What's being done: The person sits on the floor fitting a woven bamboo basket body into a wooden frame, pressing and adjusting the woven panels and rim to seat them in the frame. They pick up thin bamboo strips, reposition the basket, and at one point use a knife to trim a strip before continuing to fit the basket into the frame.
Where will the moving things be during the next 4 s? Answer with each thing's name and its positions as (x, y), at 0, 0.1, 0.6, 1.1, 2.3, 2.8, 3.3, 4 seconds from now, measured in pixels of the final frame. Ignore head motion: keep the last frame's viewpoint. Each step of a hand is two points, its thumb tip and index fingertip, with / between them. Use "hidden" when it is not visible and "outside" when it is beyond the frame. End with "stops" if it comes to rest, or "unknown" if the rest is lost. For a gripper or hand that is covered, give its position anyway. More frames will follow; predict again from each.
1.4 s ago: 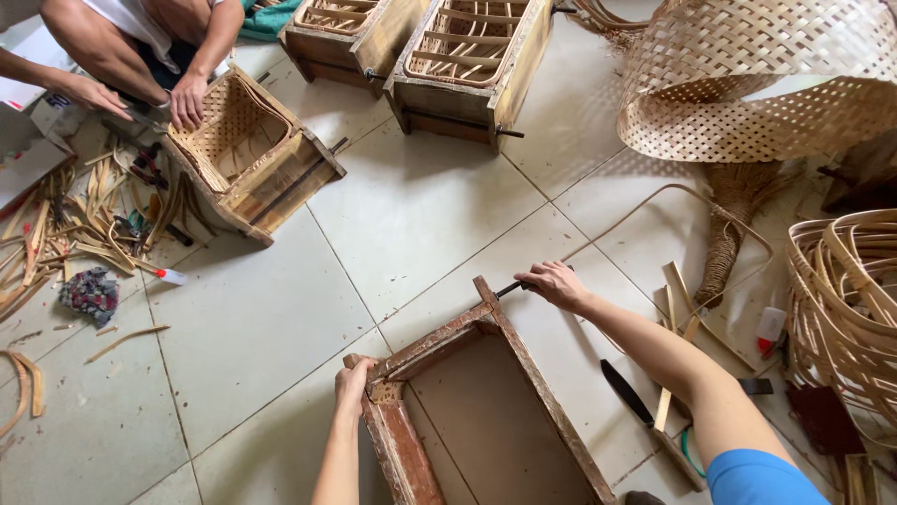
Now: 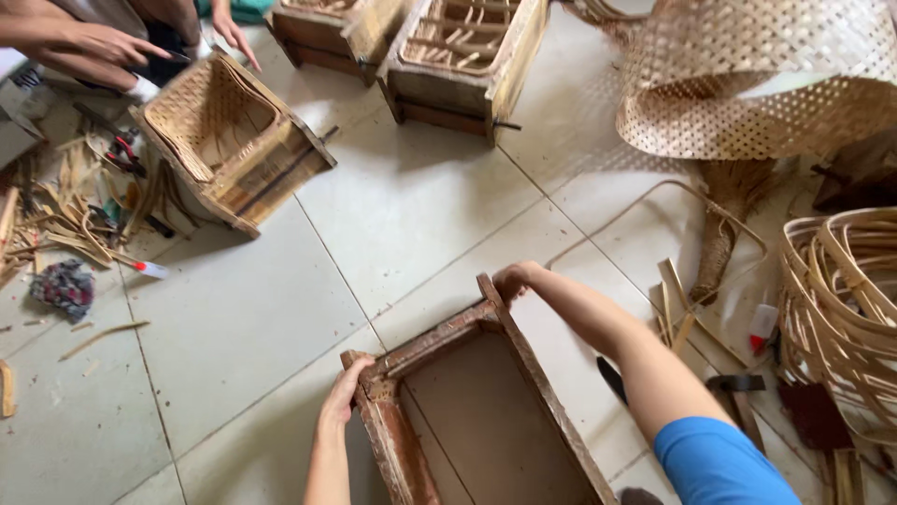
reddish-brown wooden mold frame: (479, 414) (481, 415) (478, 413) (470, 410) (479, 423) (426, 385) (419, 379) (419, 379)
small dark metal socket wrench: hidden hidden (538, 265) (535, 264) (570, 292) (635, 422) (609, 442) (635, 452)
left hand: (374, 350)/(380, 352) (376, 350)/(381, 353) (378, 342)/(384, 351) (379, 338)/(381, 342) (437, 338)/(406, 337) (317, 377)/(301, 398) (470, 440)/(449, 402) (492, 486)/(479, 438)
right hand: (505, 304)/(503, 302) (495, 292)/(492, 287) (497, 284)/(497, 278) (486, 262)/(480, 250) (556, 298)/(566, 291) (634, 438)/(613, 402) (609, 456)/(585, 414) outside

